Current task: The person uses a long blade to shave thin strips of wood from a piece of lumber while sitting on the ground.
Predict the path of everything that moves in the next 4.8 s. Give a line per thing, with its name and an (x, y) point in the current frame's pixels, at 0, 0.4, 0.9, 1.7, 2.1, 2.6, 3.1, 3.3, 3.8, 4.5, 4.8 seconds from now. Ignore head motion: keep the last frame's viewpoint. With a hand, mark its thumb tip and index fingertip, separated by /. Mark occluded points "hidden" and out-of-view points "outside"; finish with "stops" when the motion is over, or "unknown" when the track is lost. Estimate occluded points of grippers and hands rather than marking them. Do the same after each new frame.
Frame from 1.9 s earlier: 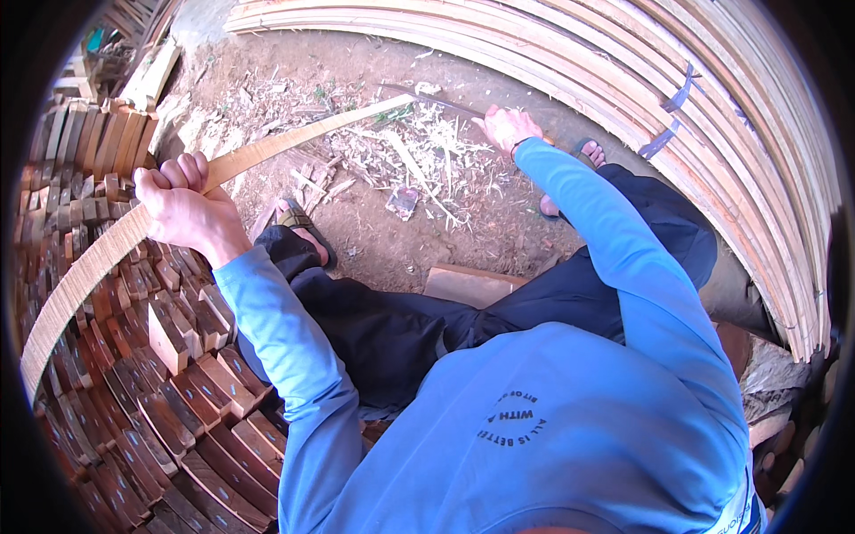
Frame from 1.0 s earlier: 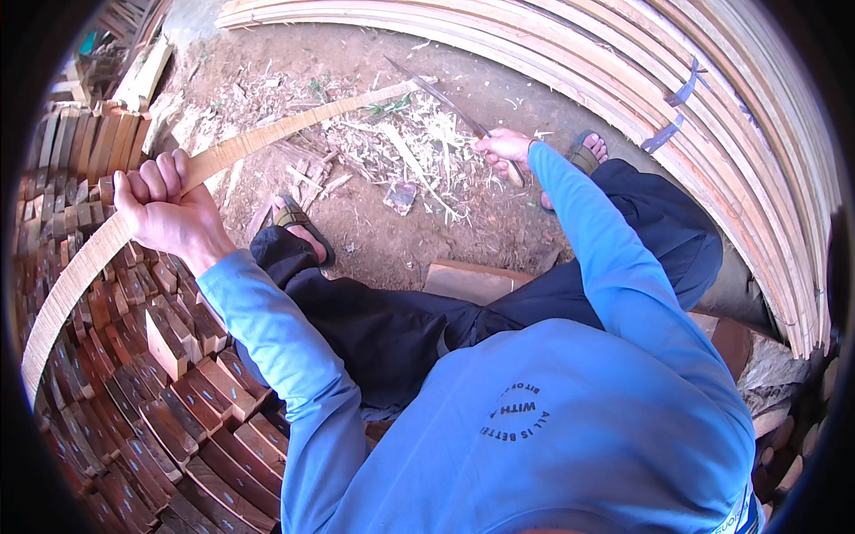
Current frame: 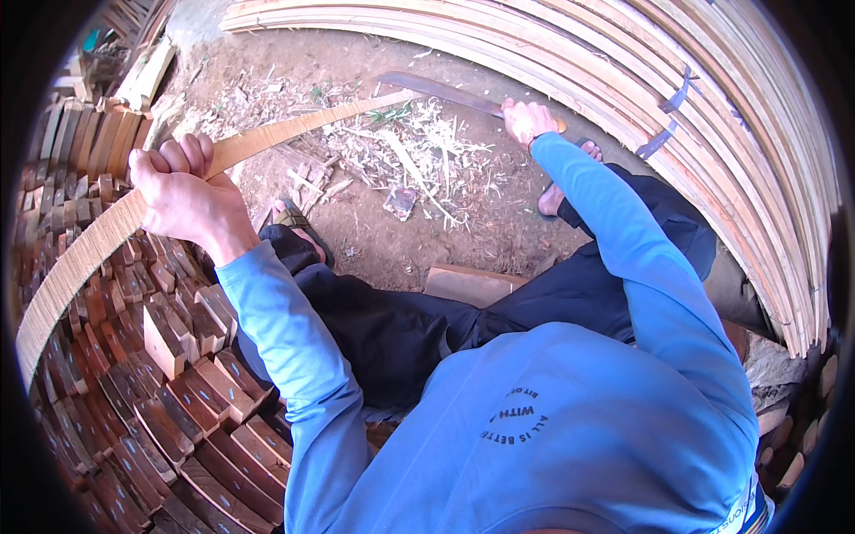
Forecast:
long thin wooden slat: (224, 154) (220, 148) (210, 163) (209, 156) (210, 156) (224, 154) stops
machete with wooden handle: (470, 100) (463, 93) (442, 133) (448, 127) (455, 130) (433, 132) (422, 126) (436, 129) (437, 129) (437, 122) (422, 131)
left hand: (145, 144)/(162, 185) (132, 148)/(157, 188) (129, 173)/(154, 200) (127, 158)/(150, 193) (124, 153)/(149, 194) (130, 154)/(159, 200) (126, 159)/(157, 200) (130, 154)/(158, 199) stops
right hand: (509, 109)/(516, 113) (481, 118)/(492, 119) (457, 169)/(470, 169) (462, 149)/(471, 174) (473, 140)/(473, 171) (446, 159)/(453, 184) (444, 158)/(455, 182) (448, 159)/(459, 182) (449, 148)/(458, 180) (456, 152)/(463, 177) (451, 160)/(459, 171)

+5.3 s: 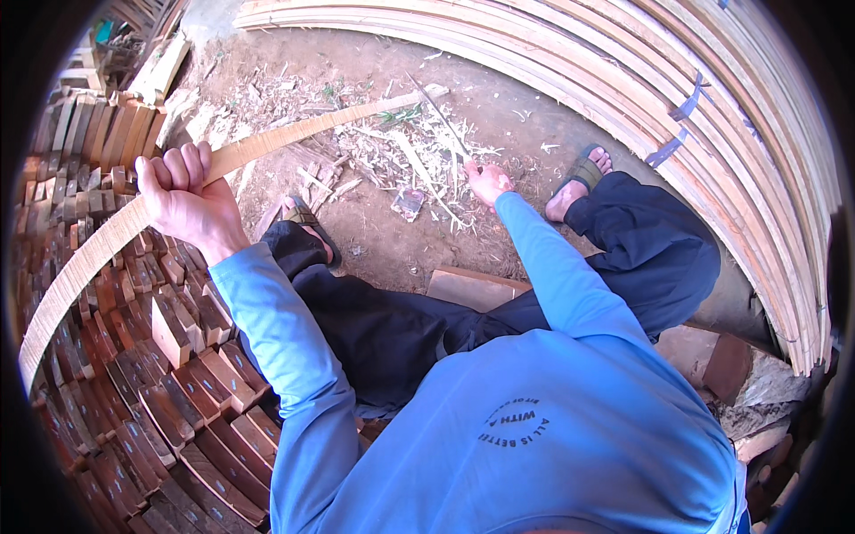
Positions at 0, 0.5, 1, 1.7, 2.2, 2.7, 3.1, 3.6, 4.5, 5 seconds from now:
long thin wooden slat: (222, 160) (220, 161) (225, 162) (239, 155) (263, 160) (249, 164) (253, 161) (249, 160) (243, 160) (238, 164)
machete with wooden handle: (450, 129) (448, 126) (439, 121) (440, 123) (460, 126) (404, 123) (439, 121) (412, 120) (453, 123) (454, 125)
left hand: (142, 157)/(166, 194) (141, 160)/(167, 196) (142, 157)/(169, 196) (128, 170)/(175, 201) (147, 175)/(190, 218) (150, 170)/(182, 215) (153, 168)/(186, 215) unknown
right hand: (466, 157)/(475, 178) (463, 153)/(474, 182) (454, 149)/(470, 173) (460, 149)/(476, 173) (478, 147)/(493, 180) (446, 148)/(475, 176) (473, 145)/(493, 180) (450, 149)/(472, 176) (466, 145)/(482, 172) (474, 143)/(489, 177)

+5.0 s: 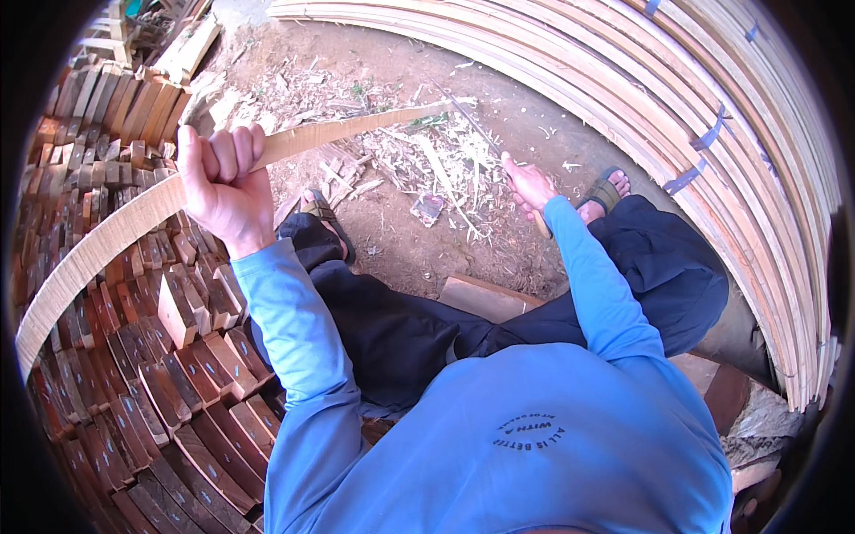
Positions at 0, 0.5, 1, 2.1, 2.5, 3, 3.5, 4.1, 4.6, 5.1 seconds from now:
long thin wooden slat: (274, 147) (274, 145) (273, 142) (260, 147) (283, 123) (275, 114) (267, 109) (260, 103) (267, 90) (313, 114)
machete with wooden handle: (484, 135) (469, 133) (466, 132) (477, 136) (492, 141) (490, 134) (491, 127) (465, 131) (483, 140) (472, 140)
left hand: (182, 131)/(207, 184) (182, 127)/(202, 184) (181, 123)/(202, 178) (176, 131)/(199, 177) (187, 110)/(215, 148) (239, 130)/(212, 121) (249, 112)/(211, 112) (230, 89)/(190, 91) (229, 73)/(241, 57) (203, 103)/(221, 165)
right hand: (501, 155)/(513, 190) (491, 158)/(499, 191) (489, 164)/(493, 195) (494, 166)/(501, 187) (504, 155)/(502, 183) (500, 158)/(509, 190) (502, 159)/(506, 187) (486, 164)/(482, 195) (488, 176)/(490, 205) (477, 178)/(482, 208)

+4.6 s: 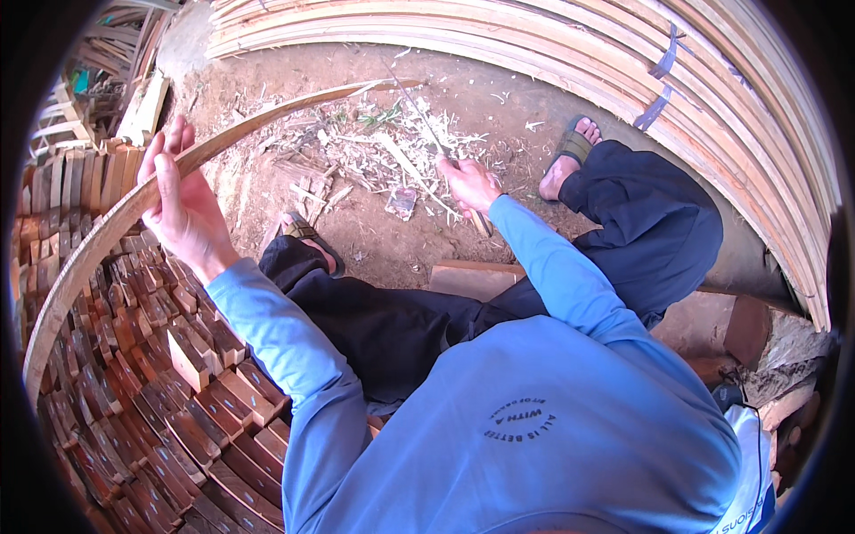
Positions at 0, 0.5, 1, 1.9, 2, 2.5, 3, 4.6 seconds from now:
long thin wooden slat: (192, 158) (233, 165) (222, 187) (227, 193) (226, 195) (232, 187) (230, 193) (237, 183)
machete with wooden handle: (427, 127) (413, 130) (386, 151) (380, 150) (414, 146) (404, 140) (379, 144) (397, 141)
left hand: (155, 157)/(161, 138) (140, 192)/(172, 236) (140, 197)/(170, 236) (158, 200)/(183, 234) (158, 201)/(183, 235) (163, 195)/(186, 232) (164, 203)/(184, 238) (167, 192)/(188, 231)
right hand: (442, 160)/(453, 188) (427, 166)/(443, 194) (417, 185)/(432, 205) (414, 178)/(433, 199) (427, 173)/(445, 200) (432, 167)/(444, 198) (409, 172)/(428, 197) (428, 167)/(447, 195)

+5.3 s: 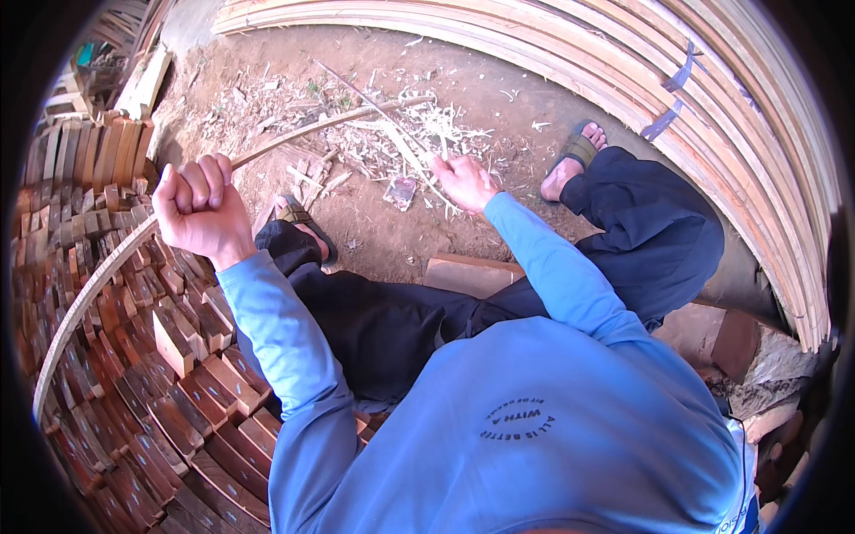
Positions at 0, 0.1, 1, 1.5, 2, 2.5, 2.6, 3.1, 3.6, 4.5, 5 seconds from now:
long thin wooden slat: (239, 160) (239, 161) (229, 170) (237, 163) (244, 160) (242, 166) (247, 168) (256, 154) stops
machete with wooden handle: (403, 131) (407, 130) (359, 136) (366, 131) (344, 135) (365, 139) (394, 133) (408, 132) (411, 124) (414, 125) (427, 111)
left hand: (167, 173)/(184, 215) (166, 174)/(182, 213) (164, 186)/(182, 222) (166, 176)/(185, 216) (172, 171)/(188, 212) (172, 180)/(188, 219) (174, 182)/(188, 220) (179, 167)/(194, 212) (187, 162)/(200, 209) (187, 152)/(203, 203) (185, 150)/(200, 201)
right hand: (430, 157)/(449, 191) (429, 159)/(444, 185) (390, 167)/(414, 190) (396, 165)/(421, 192) (389, 162)/(417, 187) (400, 167)/(423, 189) (415, 163)/(435, 185) (434, 161)/(451, 173) (441, 150)/(463, 160) (441, 153)/(464, 159) (454, 137)/(481, 140)

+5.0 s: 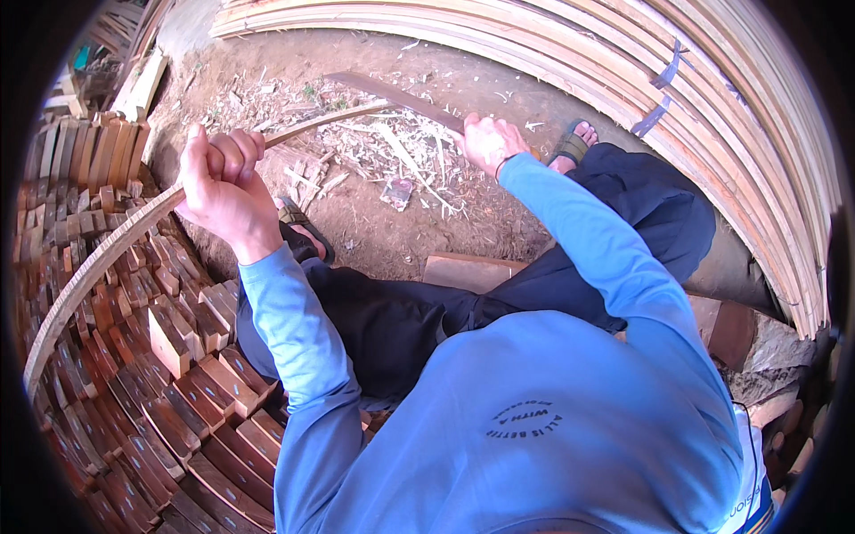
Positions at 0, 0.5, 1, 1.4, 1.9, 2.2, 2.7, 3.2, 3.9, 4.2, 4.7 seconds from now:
long thin wooden slat: (272, 139) (259, 135) (253, 153) (277, 146) (272, 153) (256, 158) (270, 160) (284, 153) (280, 161) (290, 150) (289, 139)
machete with wooden handle: (427, 109) (400, 117) (404, 130) (406, 144) (411, 147) (373, 153) (399, 146) (407, 150) (406, 148) (416, 136) (409, 140)
left hand: (197, 129)/(208, 182) (183, 132)/(195, 182) (175, 160)/(191, 202) (204, 146)/(212, 188) (204, 156)/(210, 196) (186, 153)/(198, 196) (202, 162)/(210, 203) (217, 141)/(226, 187) (210, 142)/(221, 188) (222, 125)/(231, 174) (223, 121)/(227, 172)
right hand: (454, 134)/(479, 139) (438, 142)/(455, 163) (427, 152)/(454, 179) (434, 158)/(448, 192) (440, 156)/(444, 191) (410, 178)/(429, 204) (424, 171)/(447, 202) (432, 165)/(435, 197) (431, 166)/(453, 170) (443, 153)/(465, 145) (444, 164)/(462, 178)

